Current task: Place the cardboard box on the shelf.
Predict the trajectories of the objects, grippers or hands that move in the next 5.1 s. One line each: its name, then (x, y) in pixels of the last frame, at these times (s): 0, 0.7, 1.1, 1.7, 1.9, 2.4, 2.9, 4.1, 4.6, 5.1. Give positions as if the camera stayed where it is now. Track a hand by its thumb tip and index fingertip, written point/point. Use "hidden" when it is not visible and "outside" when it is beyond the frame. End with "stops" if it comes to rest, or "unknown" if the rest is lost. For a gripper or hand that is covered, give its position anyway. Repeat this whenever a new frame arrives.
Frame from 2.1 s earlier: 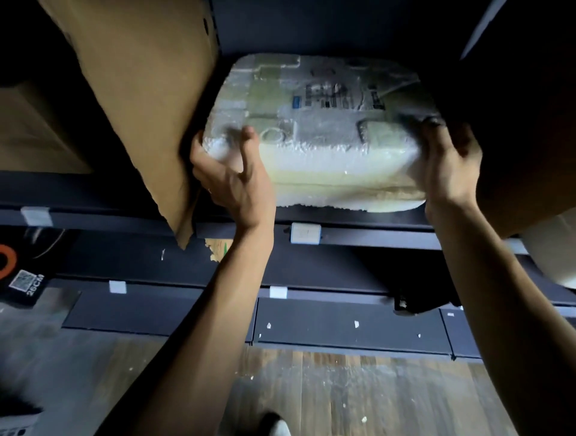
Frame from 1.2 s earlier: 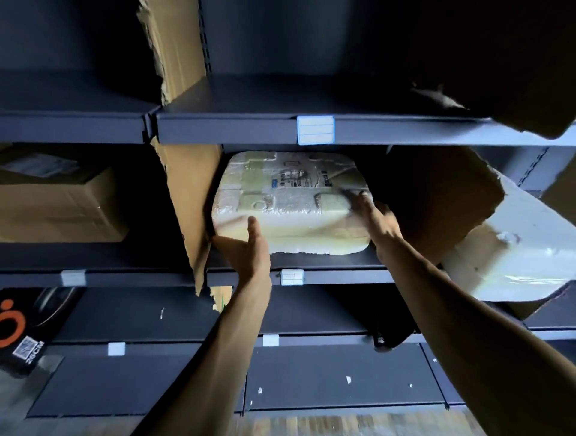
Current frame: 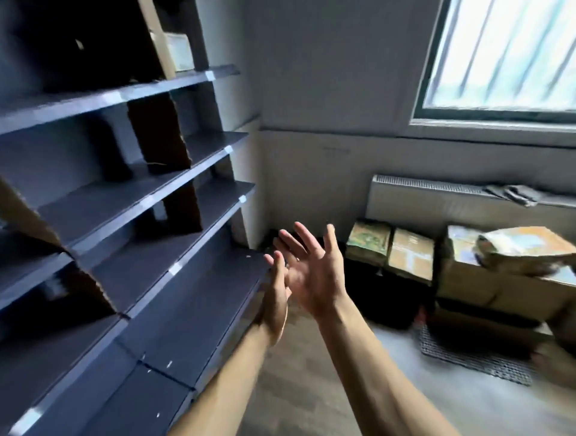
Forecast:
cardboard box with green tree print: (368, 242) (368, 242) (368, 242) (368, 242) (368, 242) (367, 240) (365, 239) (383, 58) outside outside
left hand: (288, 245)/(301, 246) (412, 208)/(411, 226) (397, 188)/(392, 201) (358, 216)/(355, 229) (356, 217)/(353, 228) (355, 228)/(347, 234) (352, 226)/(347, 229) (371, 46)/(362, 53) outside outside
right hand: (323, 224)/(289, 225) (461, 216)/(440, 218) (445, 191)/(429, 196) (399, 220)/(394, 228) (387, 223)/(386, 233) (380, 231)/(387, 243) (379, 233)/(381, 240) (406, 56)/(409, 57) outside outside

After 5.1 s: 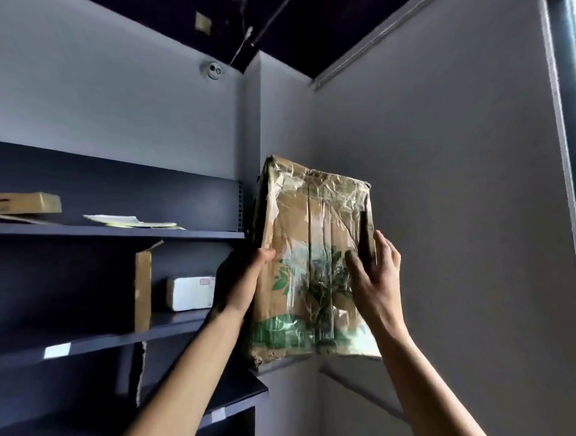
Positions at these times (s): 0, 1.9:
cardboard box with green tree print: (312, 265) (302, 224)
left hand: (274, 251)/(273, 252) (259, 219)/(263, 218)
right hand: (348, 249)/(372, 231) (380, 274)/(366, 275)

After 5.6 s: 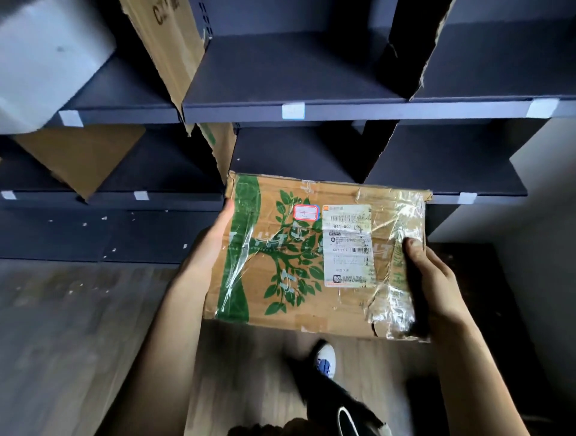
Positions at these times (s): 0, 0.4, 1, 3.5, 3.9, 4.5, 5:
cardboard box with green tree print: (317, 256) (306, 224) (168, 227) (488, 329) (560, 266) outside outside
right hand: (407, 242)/(395, 242) (384, 207)/(373, 212) (255, 203)/(252, 205) outside outside outside outside

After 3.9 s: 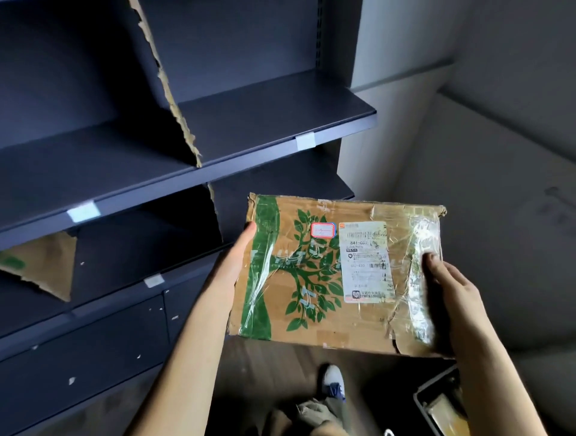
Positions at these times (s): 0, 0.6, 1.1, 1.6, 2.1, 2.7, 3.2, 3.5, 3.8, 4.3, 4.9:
cardboard box with green tree print: (338, 273) (352, 229) (362, 151) (301, 85) (281, 88) (255, 78) (252, 78) (257, 73) (285, 88) stops
right hand: (426, 255)/(415, 259) (419, 199)/(416, 209) (443, 112)/(428, 133) (364, 44)/(354, 65) (333, 44)/(328, 43) (288, 62)/(283, 62) (290, 66)/(287, 61) (327, 68)/(313, 69) (434, 166)/(422, 155) outside outside

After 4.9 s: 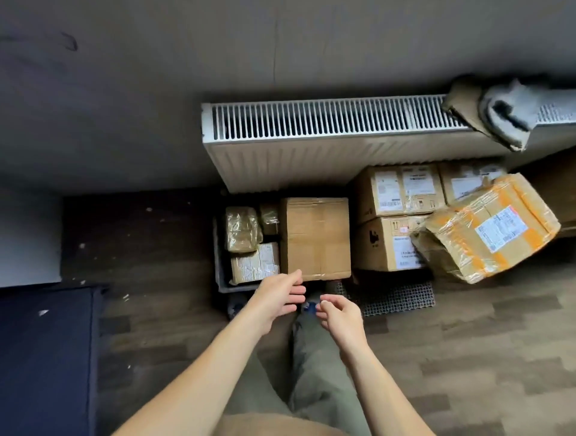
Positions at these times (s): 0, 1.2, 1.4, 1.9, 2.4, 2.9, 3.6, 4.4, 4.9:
plain brown cardboard box with shipping label: (316, 238) (321, 232) (321, 234) (292, 222) (114, 194) hidden hidden hidden hidden
left hand: (301, 272)/(305, 283) (300, 230)/(291, 231) (292, 233)/(285, 236) (229, 221)/(244, 218) outside/(7, 209) unknown
right hand: (324, 307)/(318, 302) (341, 232)/(347, 228) (349, 228)/(348, 232) (351, 219)/(331, 218) (249, 186)/(228, 201) outside unknown

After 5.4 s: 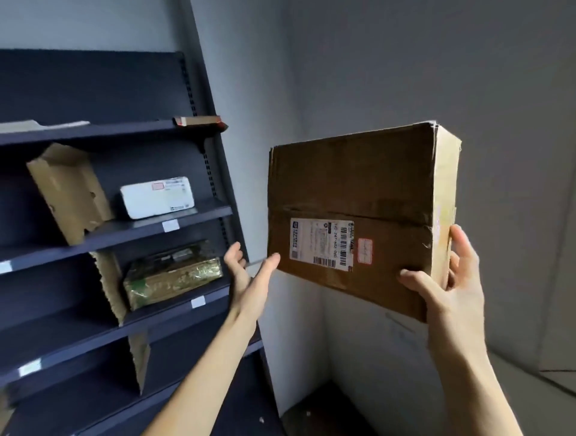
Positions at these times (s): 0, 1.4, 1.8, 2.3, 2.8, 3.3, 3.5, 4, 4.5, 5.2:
plain brown cardboard box with shipping label: (362, 220) outside (179, 353) (180, 331) (194, 368) (130, 403) (85, 427) outside outside outside
left hand: (276, 254)/(241, 239) (86, 419)/(103, 409) (122, 319)/(128, 323) (137, 304)/(140, 311) (157, 344)/(163, 354) (82, 376)/(88, 393) (26, 407)/(31, 424) outside outside outside
right hand: (401, 277)/(454, 224) outside/(204, 424) (218, 331)/(218, 328) (213, 312)/(213, 315) (222, 349)/(225, 354) (168, 373)/(166, 383) (130, 389)/(127, 403) (75, 420)/(77, 433) outside outside/(11, 383)

